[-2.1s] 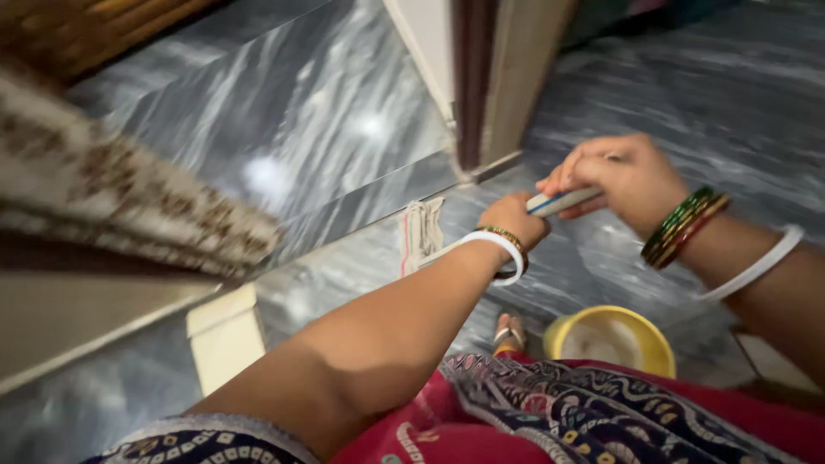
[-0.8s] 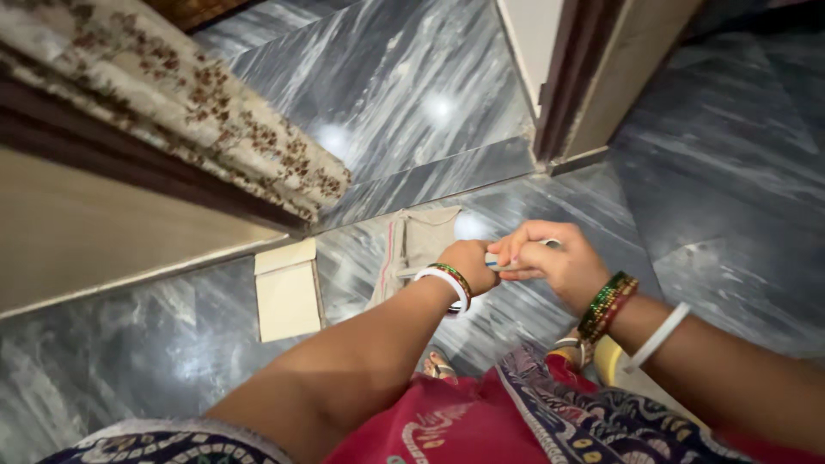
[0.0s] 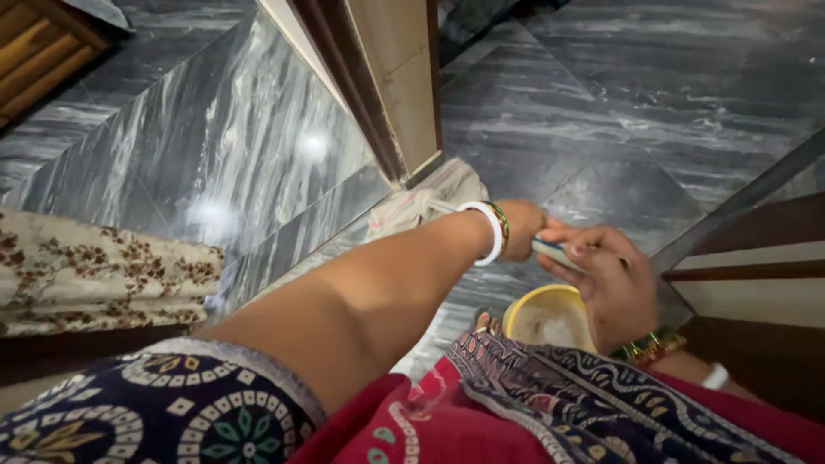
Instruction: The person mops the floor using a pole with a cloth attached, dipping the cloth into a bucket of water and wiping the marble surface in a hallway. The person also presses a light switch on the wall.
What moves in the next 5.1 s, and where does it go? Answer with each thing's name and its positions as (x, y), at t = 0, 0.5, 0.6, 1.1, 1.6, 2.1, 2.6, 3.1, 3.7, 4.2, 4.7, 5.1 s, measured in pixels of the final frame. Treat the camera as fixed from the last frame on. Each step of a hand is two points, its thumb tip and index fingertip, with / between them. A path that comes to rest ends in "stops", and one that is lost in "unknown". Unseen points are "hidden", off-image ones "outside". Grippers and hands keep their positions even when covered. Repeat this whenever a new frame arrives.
mop with long pole and off-white cloth: (428, 204) (466, 234) (481, 259) (505, 283) (444, 213) (507, 285) (390, 309) (193, 436) (253, 440) (266, 440) outside outside
left hand: (524, 251)/(537, 246) (557, 293)/(574, 277) (585, 331)/(604, 312) (629, 376)/(623, 365) (517, 270)/(529, 258) (632, 370)/(657, 333) (506, 333)/(507, 304) (309, 408)/(304, 381) (365, 357)/(358, 330) (371, 353)/(370, 330) outside/(258, 460) outside
right hand: (580, 248)/(570, 249) (634, 280)/(610, 296) (686, 327)/(656, 344) (741, 408)/(724, 405) (571, 274)/(558, 279) (738, 370)/(707, 384) (540, 322)/(532, 335) (265, 438)/(269, 449) (321, 363)/(331, 377) (354, 358)/(362, 369) outside outside

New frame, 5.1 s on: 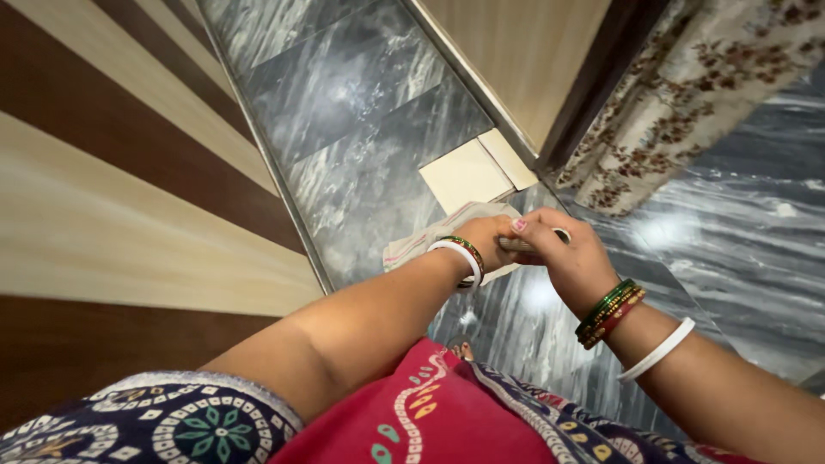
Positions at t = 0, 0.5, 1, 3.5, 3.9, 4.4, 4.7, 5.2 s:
mop with long pole and off-white cloth: (445, 232) (491, 251) (397, 328) (372, 328) (412, 312) (460, 298) (440, 299) (450, 338)
green and beige checkered mat: (454, 356) (454, 356) (454, 356) (463, 325) (576, 260) (770, 332) stops
left hand: (521, 256)/(527, 245) (480, 261)/(477, 243) (351, 264)/(338, 269) (247, 318)/(251, 323) (379, 258)/(372, 263) (468, 278)/(452, 271) (512, 298)/(488, 290) (533, 305)/(513, 287)
right hand: (523, 225)/(512, 234) (543, 254)/(528, 234) (593, 293)/(580, 300) (509, 297)/(498, 281) (617, 280)/(614, 257) (735, 329)/(731, 318) (629, 323)/(614, 304) (571, 322)/(539, 290)

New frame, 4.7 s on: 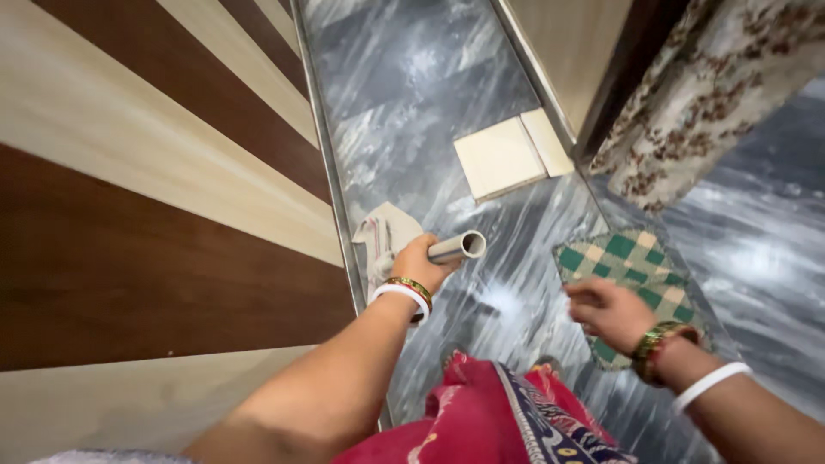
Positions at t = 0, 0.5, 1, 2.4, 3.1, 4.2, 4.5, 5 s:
mop with long pole and off-white cloth: (391, 245) (371, 271) (343, 212) (435, 258) (411, 220) (421, 252) (459, 353) (443, 324)
left hand: (460, 258)/(441, 247) (467, 264)/(457, 245) (462, 227)/(472, 207) (508, 357)/(511, 322) (422, 248)/(432, 251) (421, 363)/(406, 343) outside outside/(373, 450)
right hand: (574, 309)/(571, 289) (463, 270)/(452, 240) (455, 202)/(456, 201) (517, 373)/(503, 336) (425, 265)/(433, 285) (552, 280)/(551, 283) (636, 353)/(628, 358) (591, 316)/(588, 320)

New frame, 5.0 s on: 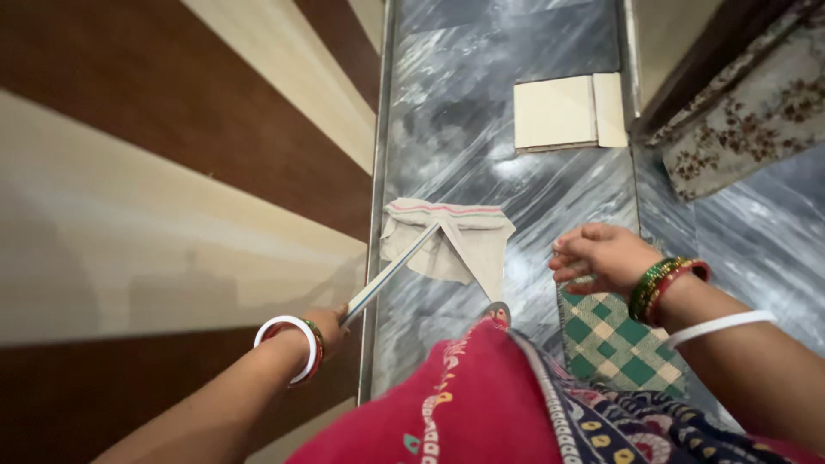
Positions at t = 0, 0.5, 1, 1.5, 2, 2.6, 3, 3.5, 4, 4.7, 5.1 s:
mop with long pole and off-white cloth: (436, 228) (447, 148) (462, 219) (477, 312) (484, 250) (465, 310) (475, 381) outside (476, 415) (459, 387) outside
left hand: (345, 332)/(346, 307) (398, 219)/(394, 207) (430, 316)/(421, 294) (435, 415)/(422, 390) (463, 311)/(454, 283) (448, 386)/(440, 357) (462, 459)/(452, 426) outside outside/(435, 459) (429, 445)/(422, 418) outside
right hand: (561, 245)/(558, 251) (573, 268)/(571, 274) (653, 369)/(645, 369) (680, 443)/(671, 439) outside outside outside outside outside outside outside

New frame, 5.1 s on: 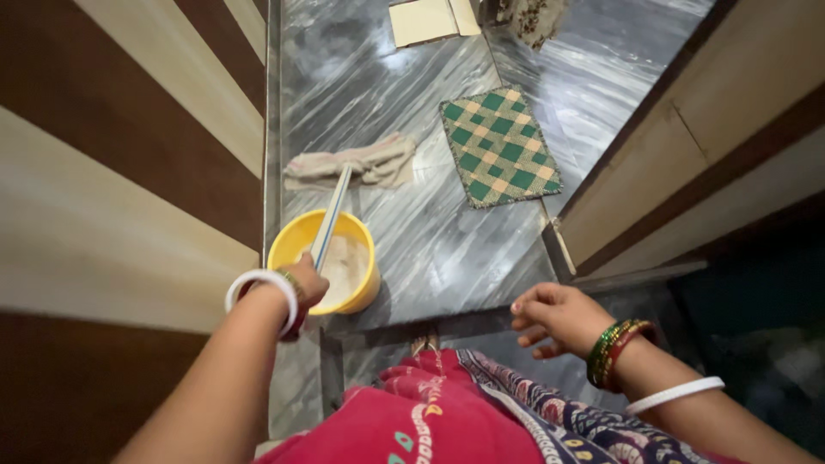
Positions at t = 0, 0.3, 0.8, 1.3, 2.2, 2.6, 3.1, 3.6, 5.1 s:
mop with long pole and off-white cloth: (348, 169) (356, 192) (328, 89) (323, 87) (339, 136) (324, 117) (361, 142) (409, 193) (452, 199)
yellow plastic bucket: (330, 262) (330, 262) (330, 262) (330, 262) (330, 262) (330, 262) (330, 262) (325, 268) (509, 268)
left hand: (318, 273)/(313, 260) (296, 272)/(299, 269) (288, 140)/(288, 140) (286, 146)/(286, 156) (369, 223)/(363, 218) (369, 232)/(374, 226) (317, 309)/(311, 318) (343, 323)/(338, 326) (457, 286)/(471, 296)
right hand: (518, 304)/(518, 311) (528, 346)/(526, 350) (490, 267)/(491, 275) (476, 251)/(477, 259) (474, 249)/(474, 263) (398, 204)/(408, 207) (493, 248)/(512, 250) (565, 377)/(592, 388) (476, 225)/(480, 241)

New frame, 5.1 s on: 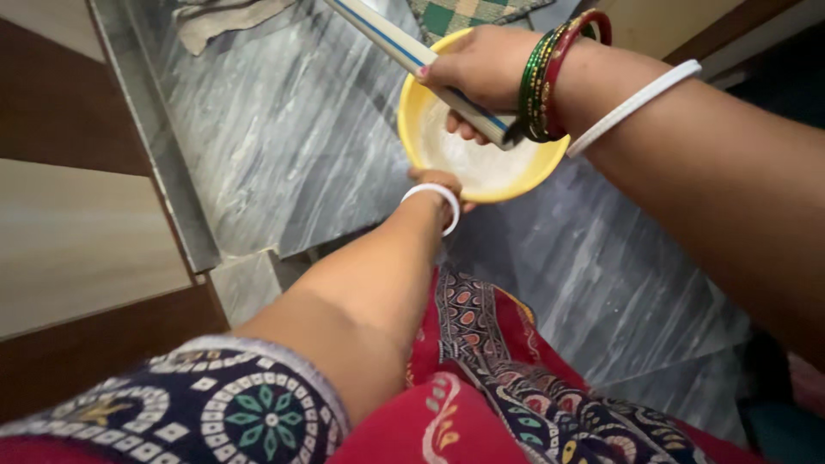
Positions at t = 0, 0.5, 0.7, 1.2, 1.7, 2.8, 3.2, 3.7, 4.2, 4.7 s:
mop with long pole and off-white cloth: (374, 28) outside outside (355, 206) (162, 16) (308, 282) (420, 291) (221, 126) (323, 171) (374, 181)
yellow plastic bucket: (483, 129) (521, 92) stops
left hand: (419, 164)/(439, 173) (436, 94)/(390, 62) (445, 123)/(442, 75) (657, 370)/(620, 324) (362, 135)/(366, 111) (586, 376)/(556, 329) (742, 453)/(699, 388) (425, 228)/(414, 198) (690, 198)/(576, 147) (693, 115)/(694, 76)
right hand: (424, 72)/(436, 101) (457, 110)/(444, 89) (467, 137)/(455, 110) (765, 420)/(708, 337) (379, 137)/(369, 118) (678, 455)/(634, 381) outside (474, 272)/(460, 225) unknown

